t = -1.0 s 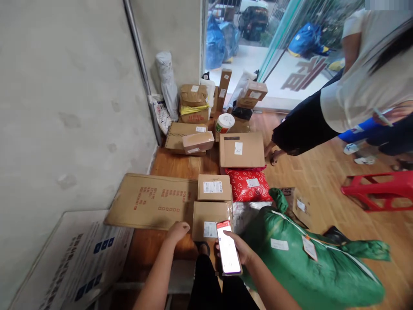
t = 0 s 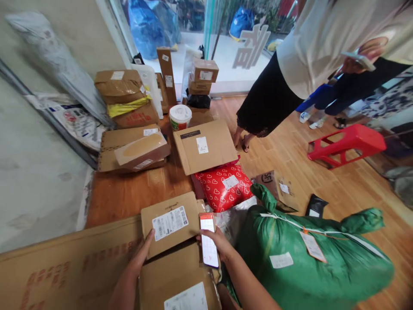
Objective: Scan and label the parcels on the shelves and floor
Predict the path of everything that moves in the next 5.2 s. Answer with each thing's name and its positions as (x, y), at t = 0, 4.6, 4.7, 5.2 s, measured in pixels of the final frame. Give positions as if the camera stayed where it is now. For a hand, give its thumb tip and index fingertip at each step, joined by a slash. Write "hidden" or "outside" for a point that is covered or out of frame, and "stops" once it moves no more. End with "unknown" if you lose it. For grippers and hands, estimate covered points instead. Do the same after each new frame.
smartphone: (208, 240) outside outside outside
small cardboard box with white label: (171, 224) (236, 183) stops
left hand: (155, 229)/(158, 232) outside outside outside
right hand: (202, 230)/(203, 229) outside outside (224, 305)/(213, 285)

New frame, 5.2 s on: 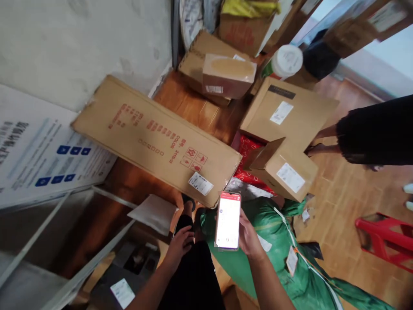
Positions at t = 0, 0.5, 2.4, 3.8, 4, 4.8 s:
smartphone: (228, 220) (216, 232) (208, 227) (204, 226) (201, 223) (191, 210)
left hand: (189, 231)/(189, 228) (204, 248)/(205, 247) (200, 245)/(203, 248) unknown
right hand: (237, 218)/(232, 204) (222, 228)/(219, 220) (215, 221)/(213, 215) (207, 218)/(205, 215) (205, 215)/(202, 213) (196, 205)/(192, 204)

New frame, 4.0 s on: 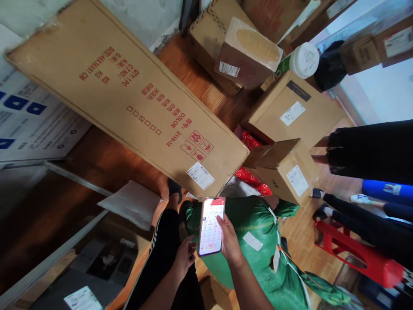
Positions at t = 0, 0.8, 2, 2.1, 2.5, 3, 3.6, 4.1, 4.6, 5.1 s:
smartphone: (212, 226) (201, 208) (202, 203) (201, 206) (214, 270) hidden hidden hidden hidden hidden
right hand: (217, 216)/(212, 212) (209, 203)/(201, 200) (206, 201)/(201, 195) (206, 207)/(201, 199) (229, 274)/(216, 249) unknown

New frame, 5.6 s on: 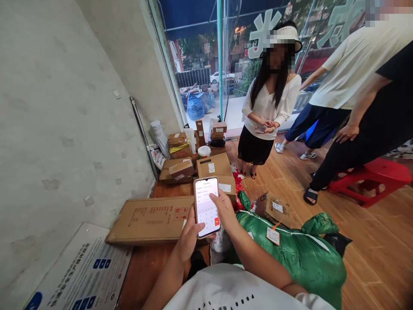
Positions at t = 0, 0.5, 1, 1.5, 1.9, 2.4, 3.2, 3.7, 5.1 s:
smartphone: (207, 208) (206, 209) (211, 213) (201, 210) (183, 199) (176, 193) (176, 188) (177, 186) (180, 184)
left hand: (204, 221)/(197, 199) (202, 221)/(196, 201) (206, 224)/(201, 203) (194, 220)/(193, 200) (175, 204)/(178, 190) (165, 199)/(174, 186) (164, 196)/(174, 180) (165, 194)/(175, 178) (170, 195)/(179, 177)
right hand: (209, 194)/(205, 191) (214, 211)/(205, 200) (220, 217)/(209, 204) (210, 213)/(200, 200) (186, 205)/(185, 189) (177, 201)/(178, 186) (179, 200)/(180, 179) (178, 199)/(179, 180) (181, 196)/(184, 177)

